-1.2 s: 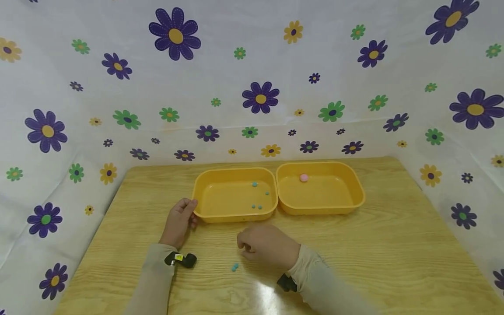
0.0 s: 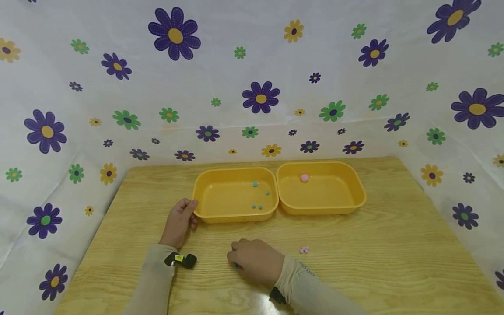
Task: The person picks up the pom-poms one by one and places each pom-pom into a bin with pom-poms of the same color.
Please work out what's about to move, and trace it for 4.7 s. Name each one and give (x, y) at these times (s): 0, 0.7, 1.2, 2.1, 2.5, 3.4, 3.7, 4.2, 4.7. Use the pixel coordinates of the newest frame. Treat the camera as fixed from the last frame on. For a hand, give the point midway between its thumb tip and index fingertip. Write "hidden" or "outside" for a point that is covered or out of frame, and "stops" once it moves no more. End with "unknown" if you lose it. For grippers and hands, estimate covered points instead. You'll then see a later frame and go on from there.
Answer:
right hand: (238, 264) (241, 253) (241, 250) (243, 242) (258, 219) (270, 202) stops

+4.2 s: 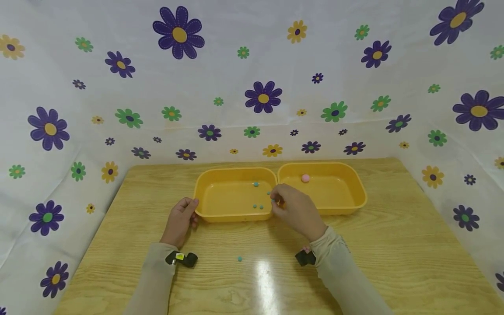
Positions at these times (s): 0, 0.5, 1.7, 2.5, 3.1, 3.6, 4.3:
right hand: (273, 200) (272, 199) (259, 183) (262, 192) (268, 197) (263, 229) (242, 254)

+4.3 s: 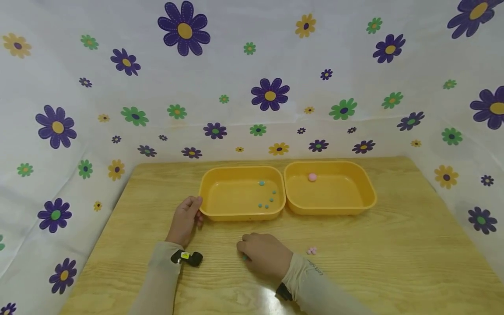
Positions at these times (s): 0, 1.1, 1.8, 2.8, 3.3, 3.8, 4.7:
right hand: (248, 254) (248, 251) (273, 212) (287, 202) (285, 202) (273, 191) (267, 193)

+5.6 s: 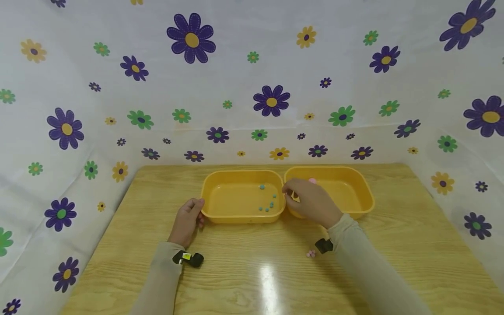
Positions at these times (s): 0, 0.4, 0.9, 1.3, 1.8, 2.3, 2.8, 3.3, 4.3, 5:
yellow plastic bin: (243, 196) (243, 196) (242, 196) (238, 196) (219, 195) stops
yellow plastic bin: (329, 192) (329, 192) (329, 192) (329, 192) (329, 192) (329, 192) (329, 192) (322, 195) (316, 198) (313, 200)
left hand: (207, 202) (207, 202) (205, 203) (202, 201) (185, 200) (174, 194) (236, 207) (277, 220) (277, 214) (274, 214)
right hand: (286, 194) (300, 203) (298, 207) (299, 209) (300, 210) (301, 210) (301, 210) (293, 215) (313, 249) (308, 247)

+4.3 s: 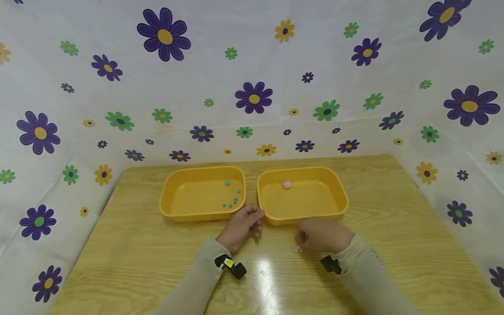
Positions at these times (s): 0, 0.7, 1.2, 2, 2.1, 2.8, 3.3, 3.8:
right hand: (300, 246) (295, 244) (295, 245) (294, 244) (294, 243) (293, 220) (300, 210) (301, 209)

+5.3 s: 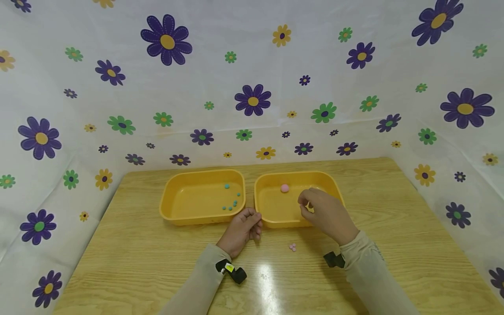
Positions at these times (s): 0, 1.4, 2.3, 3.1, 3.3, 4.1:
right hand: (301, 205) (296, 192) (287, 194) (284, 194) (285, 191) (304, 207)

